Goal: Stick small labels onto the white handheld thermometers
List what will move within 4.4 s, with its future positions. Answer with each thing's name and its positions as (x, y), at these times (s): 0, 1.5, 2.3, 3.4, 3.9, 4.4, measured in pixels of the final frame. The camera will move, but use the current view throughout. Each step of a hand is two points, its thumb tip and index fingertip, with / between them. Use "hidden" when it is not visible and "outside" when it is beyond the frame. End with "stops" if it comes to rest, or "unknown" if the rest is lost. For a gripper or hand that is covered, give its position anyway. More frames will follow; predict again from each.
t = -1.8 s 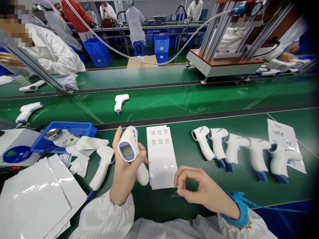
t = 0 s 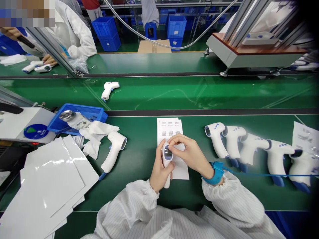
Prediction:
white handheld thermometer: (167, 160) (165, 158) (165, 158) (164, 159) (162, 160) (160, 161)
left hand: (175, 160)/(164, 140) (173, 160)/(162, 140) (172, 160)/(162, 140) (168, 155)/(161, 141) (170, 159)/(163, 141) (164, 151)/(160, 142)
right hand: (170, 147)/(170, 148) (169, 146)/(168, 148) (169, 146)/(169, 147) (170, 146)/(169, 148) (164, 153)/(164, 143) (169, 149)/(166, 144)

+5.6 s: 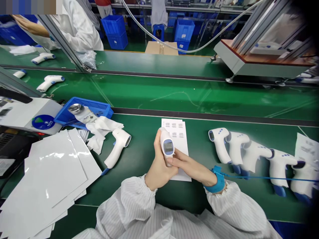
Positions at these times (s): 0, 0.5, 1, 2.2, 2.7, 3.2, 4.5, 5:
white handheld thermometer: (167, 147) (76, 79) stops
white handheld thermometer: (220, 143) (220, 143) (208, 143) (176, 147) (174, 148) stops
small clear label: hidden hidden hidden (182, 134) (180, 147) (171, 148) (171, 141) (170, 142)
left hand: (180, 163)/(159, 131) (169, 154)/(169, 141) (186, 155)/(174, 136) (175, 146)/(167, 131) (176, 146)/(167, 131) (177, 146)/(167, 131) (175, 150)/(167, 131) (170, 144)/(166, 132)
right hand: (167, 159)/(162, 151) (191, 115)/(191, 109) (200, 150)/(201, 141) (183, 131)/(182, 132) (184, 147)/(183, 150) (173, 152)/(174, 155) (172, 137)/(172, 138) (172, 137)/(172, 138)

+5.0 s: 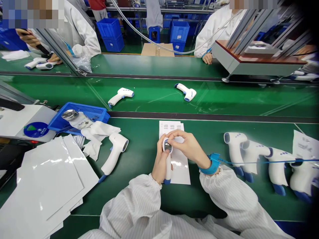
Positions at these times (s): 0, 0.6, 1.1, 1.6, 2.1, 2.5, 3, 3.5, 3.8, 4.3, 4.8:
white handheld thermometer: (167, 155) (167, 156) (167, 155) (165, 130) (182, 82) stops
white handheld thermometer: (186, 92) (186, 92) (186, 92) (186, 92) (158, 87) (157, 129) (176, 154) (167, 149) (160, 145) hidden hidden
small clear label: (168, 145) (168, 145) (168, 145) (164, 125) hidden hidden hidden hidden hidden hidden hidden
left hand: (168, 148)/(164, 135) (168, 149)/(164, 135) (168, 148)/(164, 134) (167, 149)/(155, 128) (169, 147)/(172, 140) (153, 137)/(155, 127) (177, 149)/(162, 134) unknown
right hand: (169, 140)/(170, 142) (169, 140)/(169, 142) (166, 139)/(167, 139) (171, 142)/(170, 139) (160, 89)/(163, 88) (162, 123)/(158, 115) (174, 144)/(166, 133) (177, 142)/(175, 141) (171, 144)/(171, 146) (175, 147)/(175, 150) (173, 148)/(172, 149)

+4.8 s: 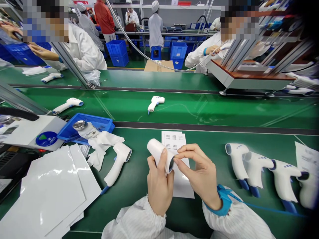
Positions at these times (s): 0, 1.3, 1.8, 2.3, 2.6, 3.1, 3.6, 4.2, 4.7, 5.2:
white handheld thermometer: (160, 155) (166, 160) (162, 159) (165, 160) (163, 159) (153, 152) (146, 153) (148, 155) (112, 160) (95, 164)
white handheld thermometer: hidden (210, 112) (210, 112) (210, 112) (210, 112) (210, 112) (210, 112) (210, 112) (210, 112) (200, 134)
left hand: (165, 168)/(165, 149) (171, 173)/(168, 153) (168, 172)/(166, 152) (170, 174)/(169, 155) (168, 173)/(164, 152) (160, 166)/(155, 145) (157, 165)/(153, 148) (158, 168)/(154, 155) (113, 167)/(106, 147) (104, 167)/(98, 151)
right hand: (177, 159)/(176, 160) (180, 165)/(180, 168) (178, 162)/(178, 164) (181, 164)/(181, 169) (188, 156)/(187, 159) (172, 153)/(169, 152) (168, 155)/(166, 160) (170, 160)/(170, 167) (186, 119)/(194, 116) unknown

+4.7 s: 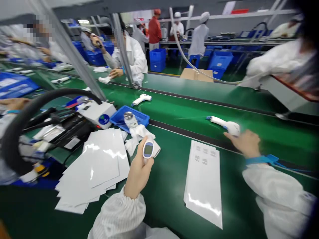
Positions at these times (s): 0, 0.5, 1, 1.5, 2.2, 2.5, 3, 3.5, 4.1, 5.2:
white handheld thermometer: (148, 149) (132, 149) (131, 155) stops
white handheld thermometer: (225, 125) (226, 144) (227, 176) (214, 173) (212, 169) (212, 170) (210, 169) (210, 170) stops
small clear label: hidden hidden hidden hidden (205, 158) (205, 159) (208, 172) (204, 164) stops
left hand: (149, 156)/(146, 137) (139, 153)/(137, 138) (220, 176)/(205, 150) (208, 170)/(197, 152) (207, 170)/(198, 152) (208, 170)/(198, 152) (207, 170)/(198, 153) (209, 173)/(198, 153) (208, 175)/(199, 152) (202, 170)/(197, 152)

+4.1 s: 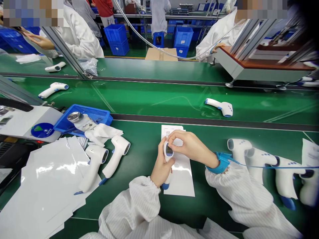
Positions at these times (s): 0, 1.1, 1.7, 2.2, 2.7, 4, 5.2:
white handheld thermometer: (168, 158) (168, 159) (168, 158) (166, 157) (159, 132) (138, 86) (138, 86)
white handheld thermometer: (221, 107) (221, 107) (221, 107) (221, 107) (221, 107) (161, 151) (161, 154)
small clear label: (169, 148) (169, 149) (169, 148) (167, 149) (165, 128) hidden hidden
left hand: (175, 157)/(166, 137) (170, 153)/(165, 138) (168, 153)/(164, 138) (170, 160)/(164, 139) (169, 156)/(153, 132) (167, 148)/(155, 134) (169, 149)/(157, 134)
right hand: (172, 145)/(171, 146) (170, 143)/(169, 146) (168, 143)/(167, 140) (167, 141)/(162, 140) (161, 141)/(160, 138) (172, 142)/(169, 141) (168, 147)/(168, 148)

